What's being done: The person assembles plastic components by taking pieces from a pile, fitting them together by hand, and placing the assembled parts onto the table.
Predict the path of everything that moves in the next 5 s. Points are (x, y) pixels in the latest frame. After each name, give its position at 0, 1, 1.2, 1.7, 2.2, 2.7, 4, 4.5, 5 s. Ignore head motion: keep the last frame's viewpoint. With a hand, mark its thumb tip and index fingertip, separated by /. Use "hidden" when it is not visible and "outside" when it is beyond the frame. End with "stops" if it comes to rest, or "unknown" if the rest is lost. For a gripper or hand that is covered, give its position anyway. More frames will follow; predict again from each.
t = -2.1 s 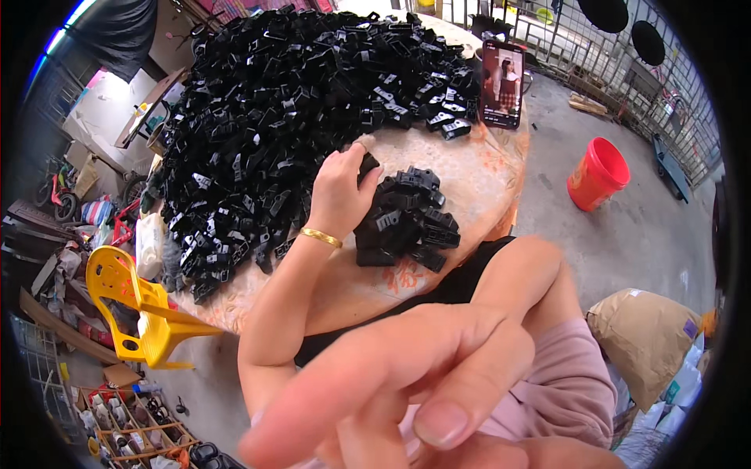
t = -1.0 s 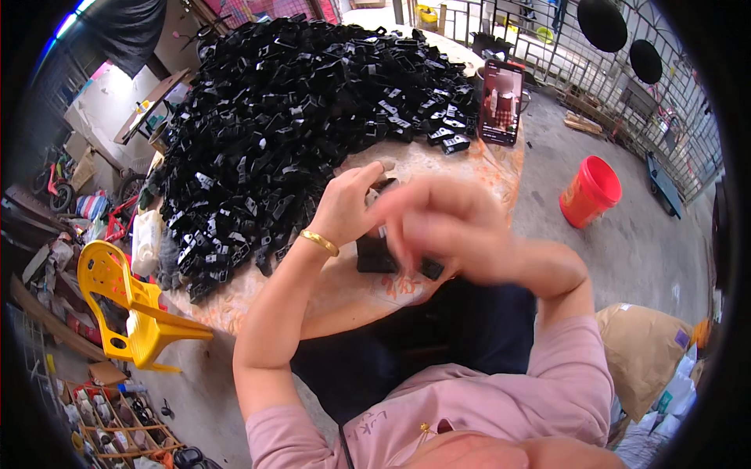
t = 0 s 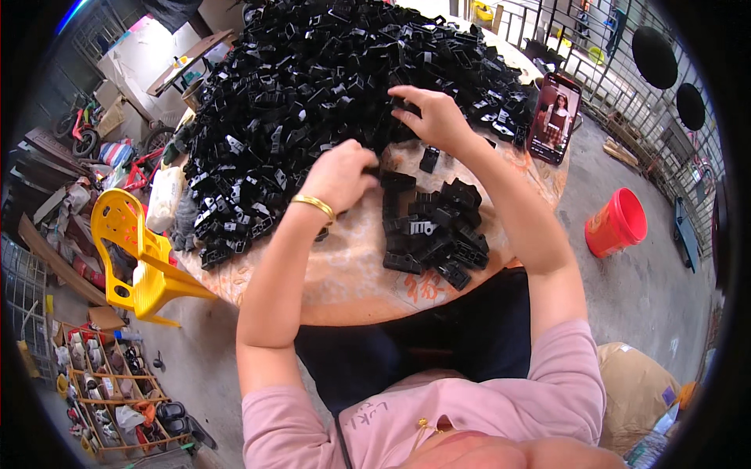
black plastic clip: (371, 171) (357, 115) (356, 116) hidden hidden hidden hidden hidden hidden
black plastic clip: (400, 104) (369, 112) (377, 124) hidden hidden hidden hidden hidden hidden
black plastic clip: hidden hidden hidden hidden (384, 121) (367, 121) (376, 130) hidden hidden
left hand: (364, 178)/(368, 161) (363, 123)/(361, 113) (364, 118)/(362, 107) (404, 185)/(411, 165) (369, 165)/(372, 144) (364, 134)/(357, 116) (376, 127)/(360, 99) (402, 189)/(415, 172) (362, 138)/(358, 130)
right hand: (395, 113)/(395, 95) (377, 130)/(372, 104) (379, 137)/(374, 111) (414, 145)/(390, 132) (394, 132)/(384, 109) (379, 134)/(372, 107) (381, 149)/(378, 134) (389, 155)/(390, 138) (381, 116)/(380, 109)

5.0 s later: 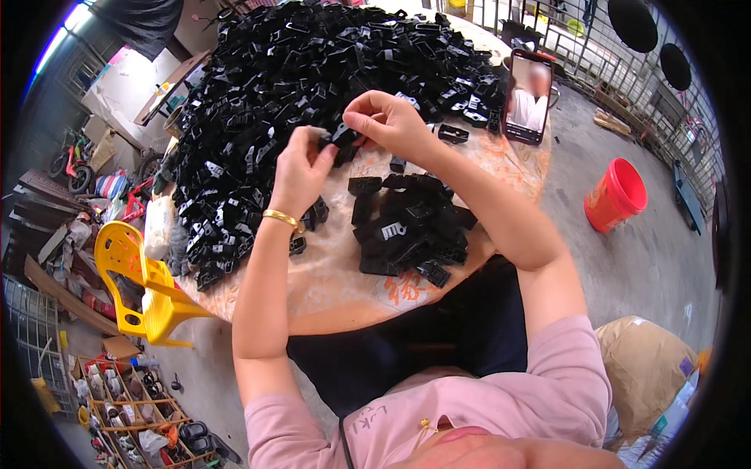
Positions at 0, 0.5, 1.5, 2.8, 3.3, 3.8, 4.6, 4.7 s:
black plastic clip: hidden hidden hidden (348, 116) (338, 121) (339, 129) hidden hidden
left hand: (333, 147)/(328, 140) (329, 142)/(330, 131) (340, 140)/(323, 110) (336, 145)/(330, 131) (332, 132)/(332, 122) (346, 134)/(336, 114) (318, 224)/(329, 192) (331, 199)/(333, 183)
right hand: (346, 123)/(346, 116) (345, 136)/(336, 116) (347, 146)/(334, 113) (361, 130)/(352, 105) (349, 133)/(342, 109) (342, 140)/(345, 106) (422, 131)/(419, 120) (406, 107)/(396, 97)

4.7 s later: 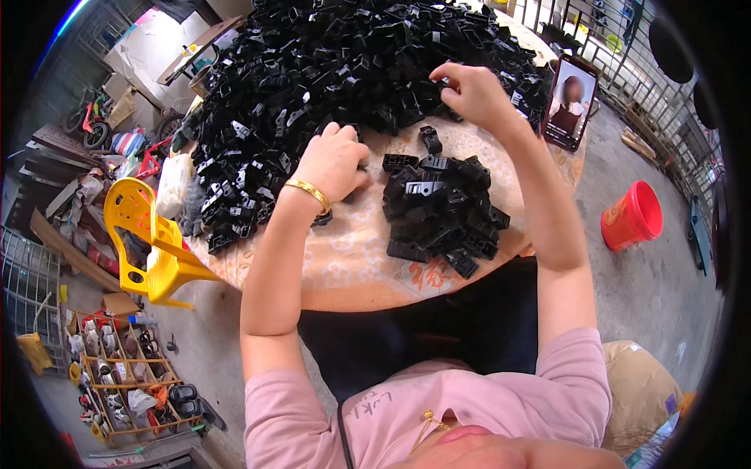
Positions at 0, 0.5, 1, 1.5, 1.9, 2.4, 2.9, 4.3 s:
black plastic clip: (431, 114) (381, 115) (365, 106) (369, 105) (367, 101) (377, 108) hidden hidden
black plastic clip: (358, 178) (346, 227) (346, 227) (346, 227) (346, 227) (346, 227) (349, 220) (377, 111)
left hand: (360, 174)/(363, 158) (364, 102)/(379, 104) (381, 115)/(375, 95) (377, 109)/(359, 83) (370, 115)/(364, 91) (382, 114)/(368, 82) (354, 234)/(355, 210) (354, 92)/(376, 101)
right hand: (447, 92)/(437, 80) (390, 125)/(382, 101) (381, 118)/(372, 93) (383, 120)/(377, 96) (384, 119)/(377, 92) (385, 128)/(381, 103) (418, 160)/(411, 151) (409, 108)/(388, 101)

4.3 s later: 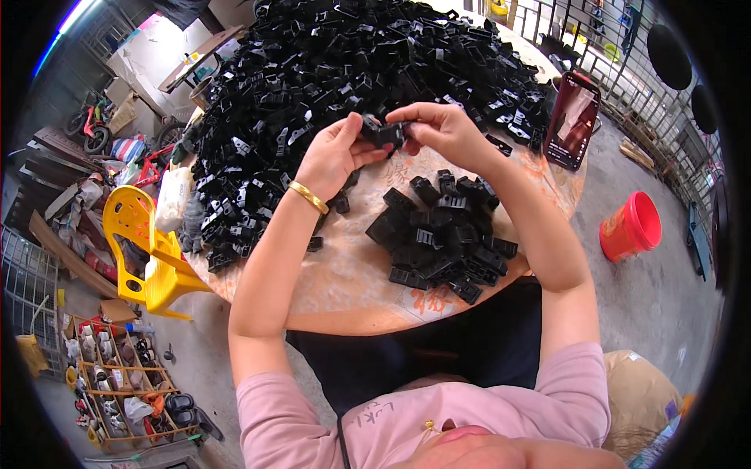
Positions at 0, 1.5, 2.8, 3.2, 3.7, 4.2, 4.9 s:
black plastic clip: hidden hidden (437, 83) (394, 104) (392, 108) (394, 124) hidden
left hand: (354, 112)/(376, 120) (394, 163)/(391, 134) (415, 88)/(401, 70) (380, 103)/(388, 99) (386, 123)/(388, 112) (386, 117)/(389, 104) (423, 150)/(427, 135)
right hand: (410, 128)/(388, 121) (403, 141)/(393, 126) (430, 88)/(443, 85) (408, 109)/(402, 91) (404, 114)/(398, 93) (389, 138)/(384, 114) (465, 129)/(455, 108)

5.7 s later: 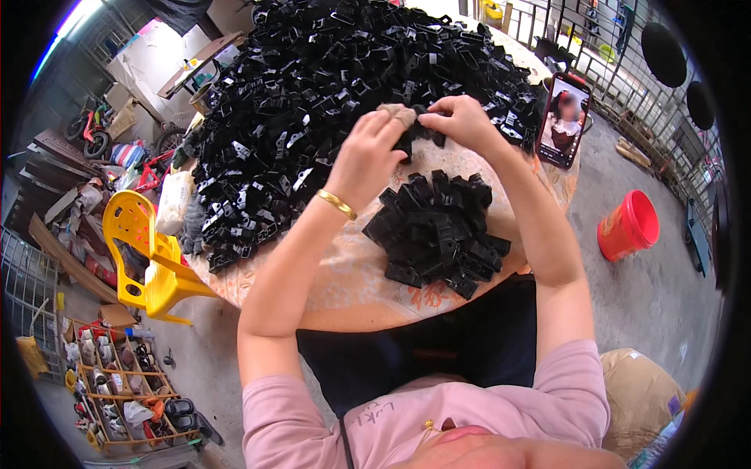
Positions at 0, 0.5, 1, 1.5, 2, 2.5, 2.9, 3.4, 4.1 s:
black plastic clip: (422, 124) (401, 109) (384, 113) (382, 119) (388, 126) (388, 125) hidden hidden hidden
black plastic clip: hidden hidden hidden hidden hidden hidden (426, 156) (409, 141) (372, 141)
left hand: (401, 154)/(413, 115) (384, 123)/(376, 95) (377, 120)/(358, 91) (388, 118)/(359, 89) (397, 130)/(382, 86) (392, 125)/(375, 77) (455, 264)/(472, 210) (365, 172)/(358, 160) (369, 152)/(364, 129)
right hand: (422, 124)/(427, 118) (418, 99)/(404, 92) (396, 122)/(394, 102) (391, 133)/(395, 105) (391, 148)/(379, 119) (400, 143)/(385, 117) (432, 165)/(427, 149) (410, 154)/(395, 131) (381, 154)/(373, 129)

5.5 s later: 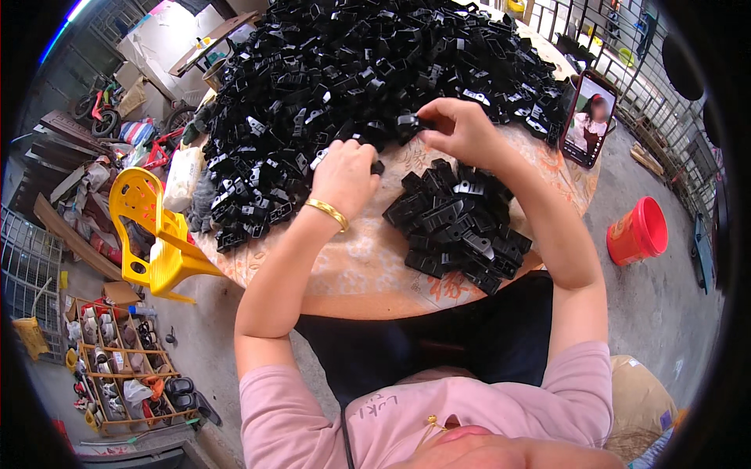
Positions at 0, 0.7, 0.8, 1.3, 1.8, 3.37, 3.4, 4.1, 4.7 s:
black plastic clip: (410, 123) (391, 127) (392, 127) (394, 134) hidden hidden hidden hidden hidden
black plastic clip: (377, 168) (378, 128) (378, 127) (381, 132) hidden hidden hidden hidden hidden
left hand: (378, 177)/(367, 159) (384, 138)/(385, 119) (388, 138)/(385, 119) (401, 144)/(379, 105) (468, 231)/(474, 178) (398, 139)/(388, 121) (398, 139)/(388, 120) (396, 144)/(390, 109) (359, 156)/(347, 147)
right hand: (424, 137)/(421, 118) (406, 143)/(404, 123) (407, 144)/(402, 125) (401, 146)/(405, 121) (466, 107)/(464, 90) (408, 143)/(397, 114) (407, 142)/(397, 114) (415, 146)/(403, 136) (442, 114)/(433, 93)

